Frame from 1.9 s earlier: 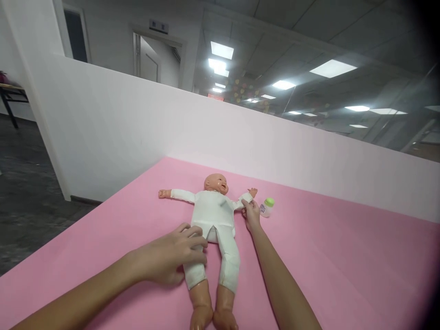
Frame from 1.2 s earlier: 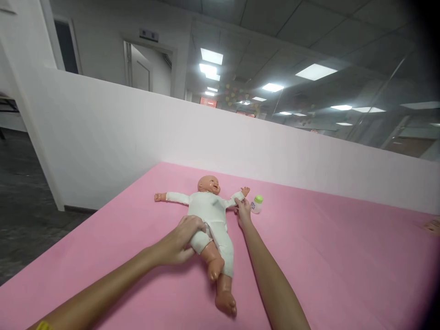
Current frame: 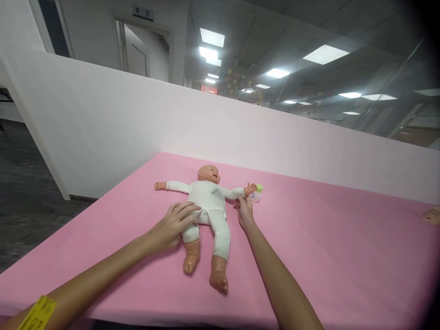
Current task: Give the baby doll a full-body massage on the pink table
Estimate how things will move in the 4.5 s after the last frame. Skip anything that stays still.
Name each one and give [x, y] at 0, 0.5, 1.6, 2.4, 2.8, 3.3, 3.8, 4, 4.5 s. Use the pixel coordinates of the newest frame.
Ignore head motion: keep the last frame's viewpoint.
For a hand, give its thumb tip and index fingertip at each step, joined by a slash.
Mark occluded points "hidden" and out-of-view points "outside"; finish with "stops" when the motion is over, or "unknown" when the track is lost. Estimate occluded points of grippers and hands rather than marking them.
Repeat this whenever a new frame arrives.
left hand: [181, 228]/[198, 224] [182, 253]/[206, 252] [196, 226]/[211, 222] [193, 241]/[212, 243] [186, 236]/[202, 244] [184, 244]/[204, 252] [185, 241]/[206, 249] stops
right hand: [238, 193]/[240, 193] [237, 193]/[240, 193] [246, 192]/[248, 191] [241, 193]/[242, 191] [226, 208]/[226, 220] [219, 221]/[220, 219] [234, 201]/[233, 204] [239, 197]/[234, 198] [243, 192]/[245, 200]

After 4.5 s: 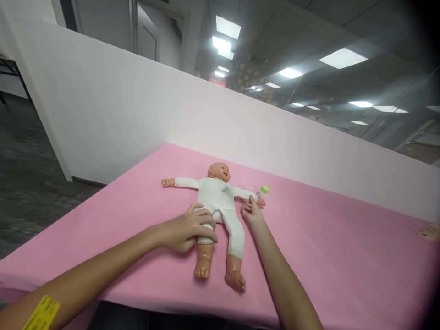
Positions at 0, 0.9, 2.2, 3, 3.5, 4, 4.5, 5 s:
left hand: [194, 235]/[217, 244] [199, 228]/[219, 227] [202, 220]/[217, 213] [207, 216]/[224, 207] [203, 214]/[217, 209] [206, 212]/[219, 207] [213, 208]/[226, 192] [206, 210]/[219, 203]
right hand: [249, 191]/[250, 199] [248, 198]/[253, 194] [236, 199]/[238, 190] [233, 204]/[232, 193] [236, 200]/[239, 190] [245, 196]/[248, 194] [233, 204]/[234, 192] [237, 200]/[239, 190]

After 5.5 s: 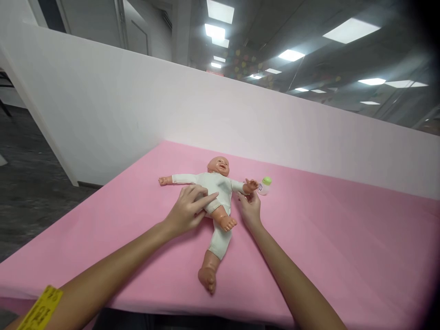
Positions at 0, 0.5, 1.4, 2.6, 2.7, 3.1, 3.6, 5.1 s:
left hand: [203, 205]/[218, 197] [203, 204]/[213, 199] [210, 198]/[220, 191] [193, 217]/[210, 220] [199, 213]/[213, 212] [209, 203]/[220, 193] [196, 209]/[209, 206] [185, 202]/[197, 204]
right hand: [239, 192]/[245, 181] [232, 198]/[231, 188] unknown

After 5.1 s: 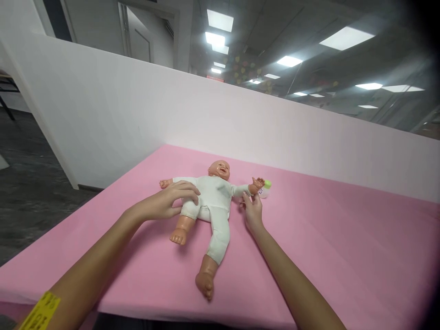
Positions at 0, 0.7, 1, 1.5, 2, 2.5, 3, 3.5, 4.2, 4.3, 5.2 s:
left hand: [185, 205]/[197, 207] [209, 205]/[216, 196] [202, 207]/[211, 202] [197, 212]/[208, 209] [206, 206]/[213, 198] [191, 213]/[201, 212] [205, 206]/[215, 196] [193, 214]/[203, 211] [205, 205]/[212, 194] [200, 207]/[210, 198] [204, 207]/[213, 197]
right hand: [243, 192]/[246, 189] [227, 204]/[227, 192] [235, 196]/[237, 188] [241, 193]/[243, 187] [229, 201]/[228, 191] [245, 190]/[245, 189] [229, 203]/[227, 193] [242, 192]/[243, 190] [231, 201]/[230, 192] [235, 197]/[237, 189] [226, 204]/[225, 195]

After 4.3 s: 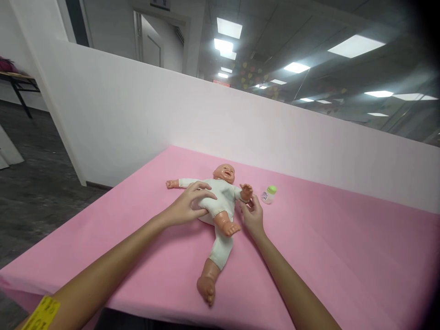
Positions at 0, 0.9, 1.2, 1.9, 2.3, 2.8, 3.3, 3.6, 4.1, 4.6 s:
left hand: [206, 210]/[216, 201] [210, 209]/[219, 199] [202, 217]/[213, 205] [190, 227]/[196, 226] [187, 194]/[185, 180] [182, 190]/[180, 185] [186, 189]/[181, 185] stops
right hand: [241, 201]/[242, 193] [231, 208]/[230, 198] [241, 199]/[243, 195] [257, 203]/[257, 214] [227, 217]/[229, 209] [235, 230]/[228, 208] [244, 229]/[239, 205] [252, 251]/[237, 239] [246, 257]/[231, 248] [232, 244]/[232, 229]

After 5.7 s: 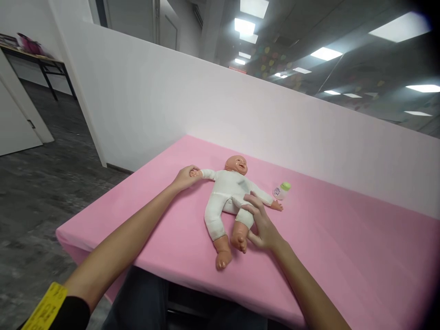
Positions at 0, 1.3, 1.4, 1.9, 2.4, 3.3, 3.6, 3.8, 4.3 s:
left hand: [204, 176]/[201, 173] [206, 176]/[203, 169] [207, 176]/[205, 168] [207, 164]/[207, 161] [210, 163]/[209, 162] [221, 177]/[219, 167] [226, 189]/[232, 180] [222, 187]/[229, 177] [206, 168]/[200, 159]
right hand: [246, 230]/[242, 207] [241, 225]/[237, 209] [241, 219]/[239, 204] [244, 215]/[246, 201] [240, 212]/[243, 199] [238, 206]/[242, 196] [234, 208]/[240, 196] [235, 210]/[241, 197] [224, 217]/[230, 204]

